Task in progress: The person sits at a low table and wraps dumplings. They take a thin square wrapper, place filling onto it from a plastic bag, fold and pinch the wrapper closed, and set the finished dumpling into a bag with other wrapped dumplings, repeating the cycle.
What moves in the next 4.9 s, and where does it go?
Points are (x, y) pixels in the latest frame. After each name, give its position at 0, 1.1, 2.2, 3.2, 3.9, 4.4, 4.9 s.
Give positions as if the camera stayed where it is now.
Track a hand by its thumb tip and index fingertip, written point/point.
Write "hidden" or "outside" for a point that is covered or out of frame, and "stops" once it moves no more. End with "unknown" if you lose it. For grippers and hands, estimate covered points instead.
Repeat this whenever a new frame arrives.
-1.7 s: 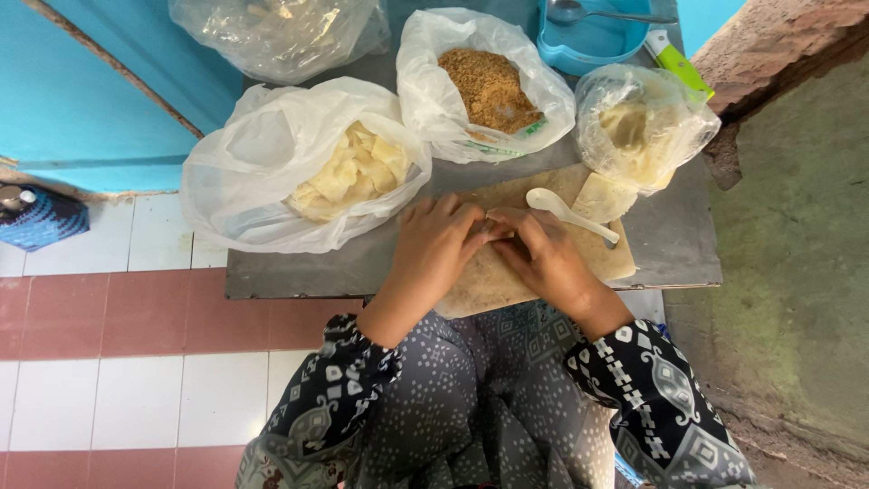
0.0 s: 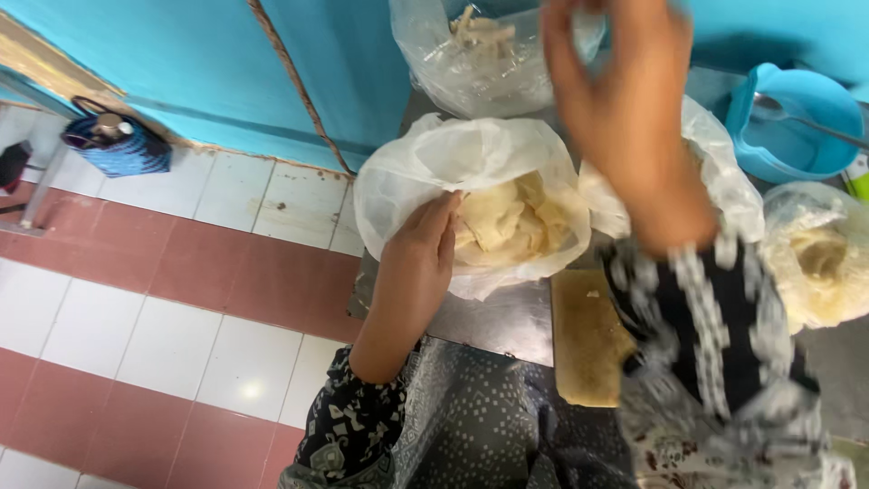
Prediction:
white plastic spoon: (726, 330) (726, 330) (726, 330) (726, 330) (709, 314) (685, 207) (708, 210)
thin pale dumpling wrapper: hidden (482, 207) (603, 345) (595, 348) (606, 348) stops
left hand: (450, 224)/(452, 199) (456, 205)/(470, 189) (585, 337)/(580, 329) (582, 344)/(568, 336) (574, 345)/(567, 333) (579, 358)/(573, 341) (579, 355)/(572, 339)
right hand: (553, 99)/(562, 55) (506, 210)/(551, 133) (716, 316)/(730, 275) (640, 362)/(605, 310) (721, 318)/(740, 285) (701, 205)/(729, 156) (730, 211)/(770, 176)

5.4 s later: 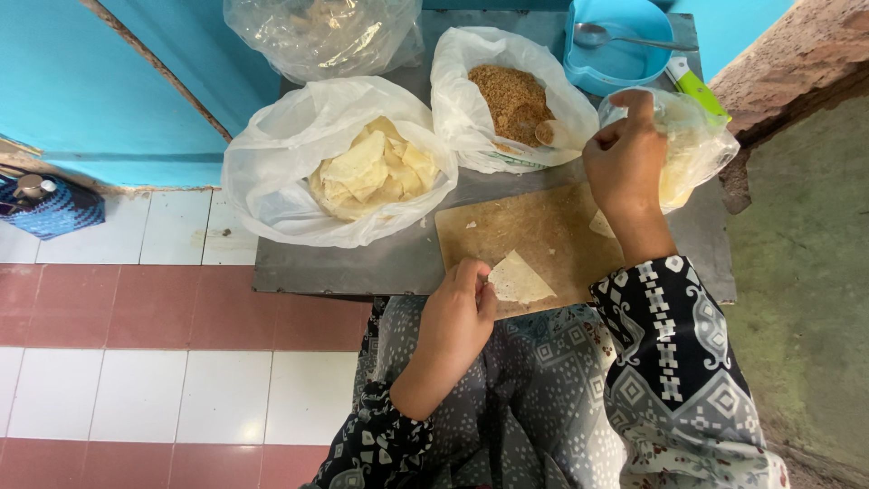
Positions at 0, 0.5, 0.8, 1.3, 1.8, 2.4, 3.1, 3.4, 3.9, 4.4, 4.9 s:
white plastic spoon: (563, 136) (568, 135) (569, 130) (571, 136) (577, 136) (539, 288) (588, 235) (583, 210) stops
left hand: (490, 287)/(482, 275) (490, 287)/(481, 273) (490, 287)/(481, 274) (488, 285)/(481, 272) (487, 287)/(480, 273) (488, 286)/(481, 274) (501, 288)/(496, 280) (501, 289)/(501, 271) (505, 291)/(503, 278) (506, 292)/(503, 277) (504, 302)/(511, 282)
right hand: (600, 137)/(619, 100) (603, 136)/(623, 101) (603, 139)/(623, 104) (606, 136)/(630, 101) (611, 145)/(640, 114) (575, 300)/(594, 274) (611, 251)/(640, 227) (606, 228)/(614, 200) (549, 286)/(561, 244) (538, 283)/(549, 236) (528, 297)/(527, 262)

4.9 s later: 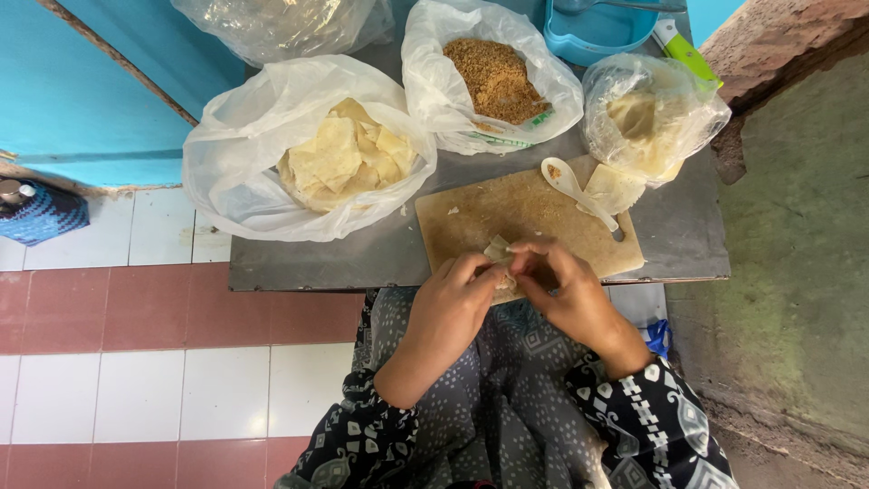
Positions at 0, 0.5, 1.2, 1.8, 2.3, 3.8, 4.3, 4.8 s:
thin pale dumpling wrapper: (500, 258) (499, 253) (501, 249) (496, 253) (494, 247) (491, 239) (488, 239) hidden
left hand: (493, 288)/(500, 267) (501, 299)/(497, 270) (495, 266)/(486, 258) (488, 268)/(482, 263) (487, 265)/(483, 257) (488, 258)/(479, 211) (445, 264)/(428, 207) (413, 302)/(396, 250)
right hand: (519, 281)/(516, 246) (513, 276)/(521, 249) (508, 266)/(523, 233) (506, 269)/(514, 233) (501, 271)/(505, 242) (502, 267)/(504, 210) (498, 247)/(496, 198) (411, 90)/(398, 13)

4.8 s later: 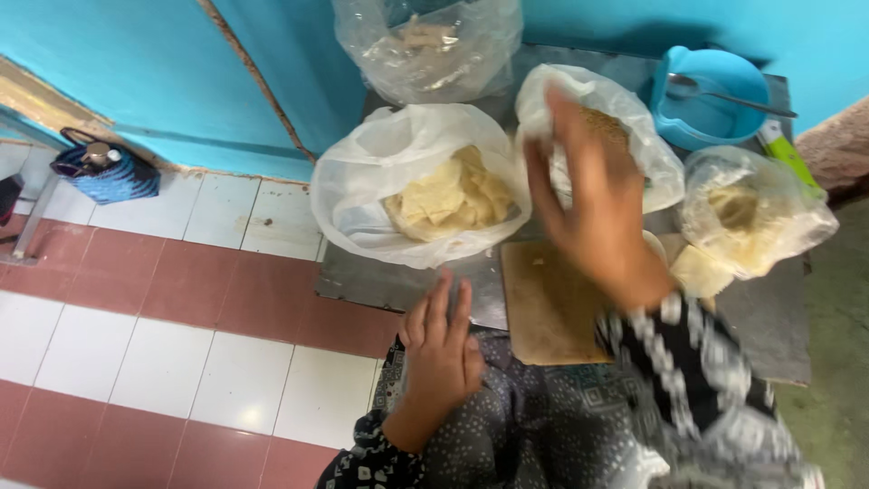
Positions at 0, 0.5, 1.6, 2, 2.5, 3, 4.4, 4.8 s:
thin pale dumpling wrapper: hidden hidden (440, 217) (558, 314) (570, 310) stops
left hand: (468, 337)/(462, 283) (486, 351)/(489, 300) (443, 241)/(411, 199) (528, 302)/(532, 289) (544, 305)/(541, 299) (541, 308)/(543, 288) (548, 327)/(554, 310) (540, 310)/(529, 301)
right hand: (530, 147)/(551, 86) (453, 68)/outside (463, 205)/(444, 124) (554, 296)/(557, 233) (693, 279)/(704, 258) (715, 229)/(704, 204) (601, 313)/(577, 274) (668, 285)/(690, 237)

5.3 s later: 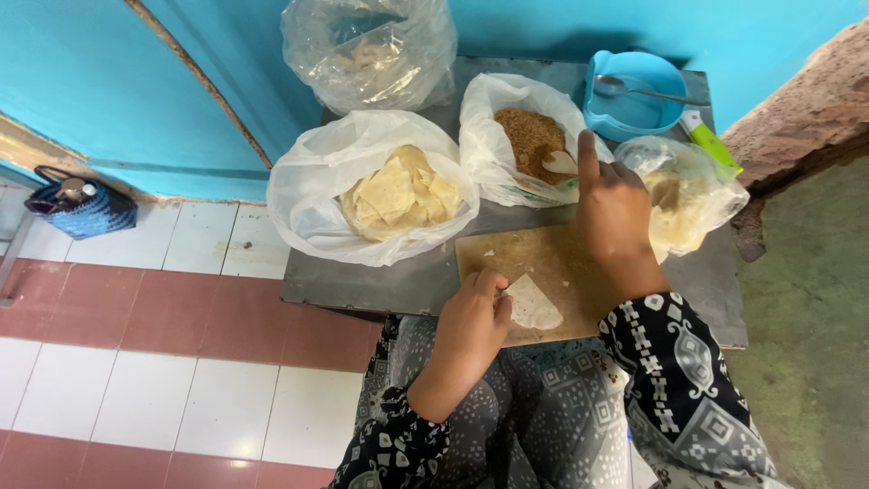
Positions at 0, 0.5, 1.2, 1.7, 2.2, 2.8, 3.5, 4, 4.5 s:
white plastic spoon: (568, 166) (577, 173) (553, 319) (542, 315) (568, 278) (586, 249) stops
left hand: (507, 298)/(499, 286) (508, 299)/(499, 284) (504, 297)/(496, 279) (507, 303)/(501, 284) (511, 305)/(507, 292) (515, 315)/(519, 300) (510, 311)/(507, 304) (512, 309)/(514, 303) (513, 308)/(514, 303)
right hand: (592, 179)/(589, 123) (606, 188)/(630, 143) (600, 352)/(576, 302) (589, 351)/(518, 294) (624, 313)/(580, 250) (618, 287)/(604, 245) (546, 314)/(570, 261) (547, 304)/(578, 251) (536, 309)/(574, 256)

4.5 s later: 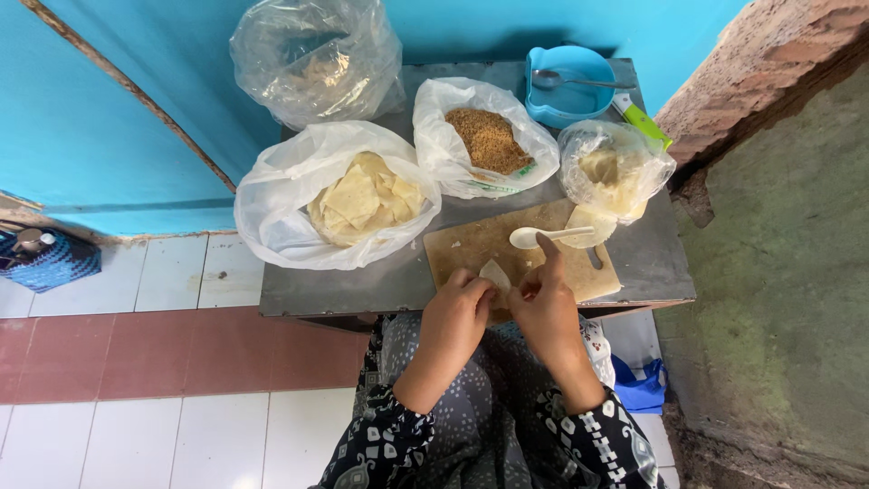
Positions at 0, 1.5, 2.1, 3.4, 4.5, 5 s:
thin pale dumpling wrapper: (496, 280) (486, 272) (488, 275) (488, 274) (490, 268) (489, 263)
left hand: (489, 295)/(490, 291) (482, 294)/(476, 288) (482, 302)/(485, 290) (481, 296)/(479, 286) (472, 290)/(481, 277) (479, 282)/(480, 270)
right hand: (512, 294)/(540, 239) (494, 299)/(497, 266) (500, 305)/(495, 271) (498, 295)/(502, 270) (497, 285)/(498, 267) (493, 282)/(498, 257)

